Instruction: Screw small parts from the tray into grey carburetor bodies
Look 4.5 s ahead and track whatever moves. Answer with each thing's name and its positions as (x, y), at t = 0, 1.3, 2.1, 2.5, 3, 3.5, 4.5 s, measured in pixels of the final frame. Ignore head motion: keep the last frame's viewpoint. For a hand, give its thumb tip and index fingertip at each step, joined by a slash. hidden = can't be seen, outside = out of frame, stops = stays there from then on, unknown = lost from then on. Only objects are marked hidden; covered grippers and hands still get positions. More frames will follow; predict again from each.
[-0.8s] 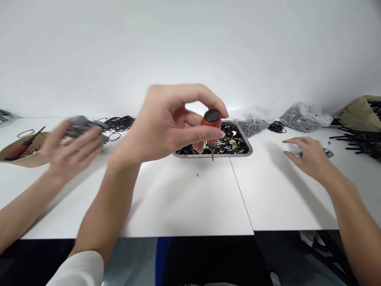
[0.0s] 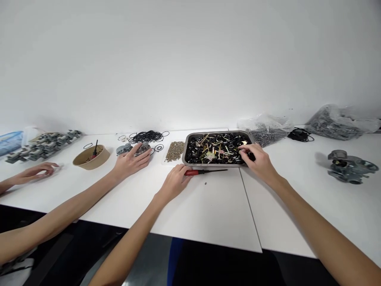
grey carburetor body: (142, 150) (145, 161) (212, 189) (221, 186) stops
left hand: (190, 174)/(192, 171) (149, 157)/(141, 157) (213, 182)/(209, 178) (212, 177)/(216, 166) (185, 144)/(186, 150) (189, 148)/(189, 153) (200, 163)/(207, 161)
right hand: (242, 151)/(239, 149) (235, 158)/(232, 159) (218, 189)/(213, 176) (228, 192)/(227, 181) (216, 192)/(216, 183) (232, 155)/(230, 155) (206, 169)/(203, 167)

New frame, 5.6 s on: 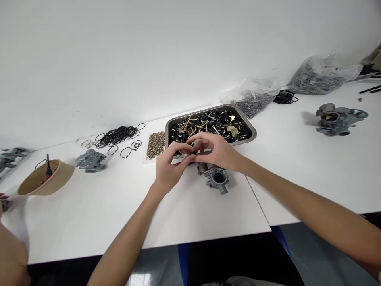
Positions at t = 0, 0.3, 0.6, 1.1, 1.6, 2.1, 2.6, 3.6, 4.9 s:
grey carburetor body: (215, 176) (215, 176) (215, 176) (216, 178) (204, 171) (205, 163) (205, 161) (208, 160) (216, 181)
brass shaft with black lever: (192, 149) (194, 146) (193, 147) (179, 146) (181, 148) (183, 149) (185, 148) (197, 156) (206, 188)
left hand: (193, 155)/(191, 149) (195, 160)/(199, 148) (194, 159)/(199, 153) (177, 143)/(175, 138) (180, 146)/(178, 140) (183, 146)/(180, 141) (183, 145)/(180, 139) (193, 156)/(194, 152) (183, 169)/(181, 169)
right hand: (192, 160)/(187, 145) (194, 156)/(190, 142) (190, 160)/(189, 146) (195, 168)/(195, 171) (192, 148)/(192, 151) (195, 140)/(195, 145) (198, 138)/(198, 142) (198, 137)/(198, 141) (198, 156)/(193, 159)

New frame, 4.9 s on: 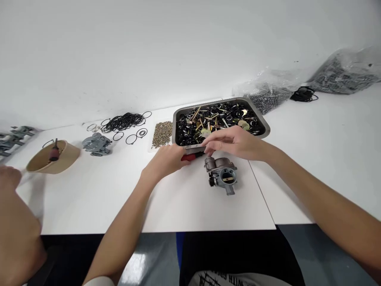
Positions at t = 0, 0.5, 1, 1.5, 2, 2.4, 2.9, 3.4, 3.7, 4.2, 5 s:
red-handled screwdriver: (192, 157) (168, 137) (180, 145) (172, 139) (164, 134) (167, 134) (166, 134) (167, 134) (167, 132) (165, 133) (160, 131)
tiny screw: hidden hidden (204, 172) (202, 162) (198, 151) (200, 153) (202, 154) (207, 152) (206, 151) (205, 149) (201, 148)
left hand: (189, 160)/(186, 160) (163, 127)/(164, 130) (175, 131)/(176, 135) (164, 124)/(166, 129) (148, 114)/(153, 123) (149, 115)/(154, 123) (147, 114)/(155, 122) (152, 118)/(155, 124) (155, 120)/(155, 125) (153, 120)/(154, 124) (147, 118)/(151, 123)
right hand: (209, 146)/(203, 150) (218, 119)/(214, 133) (217, 119)/(212, 136) (213, 127)/(211, 137) (201, 157)/(199, 151) (199, 157)/(199, 154) (200, 157)/(202, 156) (206, 154)/(208, 155) (206, 154)/(207, 155) (215, 140)/(211, 135) (244, 123)/(244, 125)

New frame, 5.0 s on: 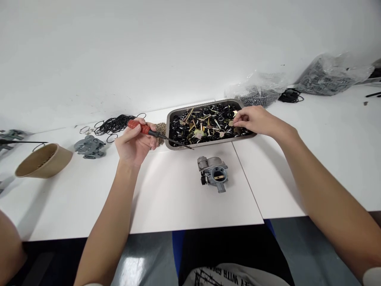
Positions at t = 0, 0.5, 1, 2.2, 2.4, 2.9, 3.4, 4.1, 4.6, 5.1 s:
red-handled screwdriver: (152, 133) (151, 133) (153, 134) (157, 136) (154, 135) (165, 115) (191, 125) (204, 133) (214, 141) (210, 141)
round brass plate: (232, 123) (236, 128) (217, 169) (219, 174) stops
tiny screw: (193, 149) (193, 148) (193, 149) (196, 153) (196, 154) (209, 168) (220, 169) (219, 169) hidden hidden
left hand: (139, 120)/(142, 125) (138, 120)/(141, 124) (140, 125)/(144, 125) (142, 123)/(146, 126) (138, 124)/(142, 125) (150, 102)/(162, 106) (189, 124)/(194, 123) (209, 137)/(215, 139) outside/(251, 75) (178, 56)/(235, 86)
right hand: (234, 124)/(234, 125) (224, 122)/(228, 123) (216, 165)/(212, 168) (209, 161)/(215, 152) (228, 185)/(197, 161) (224, 192)/(198, 178) stops

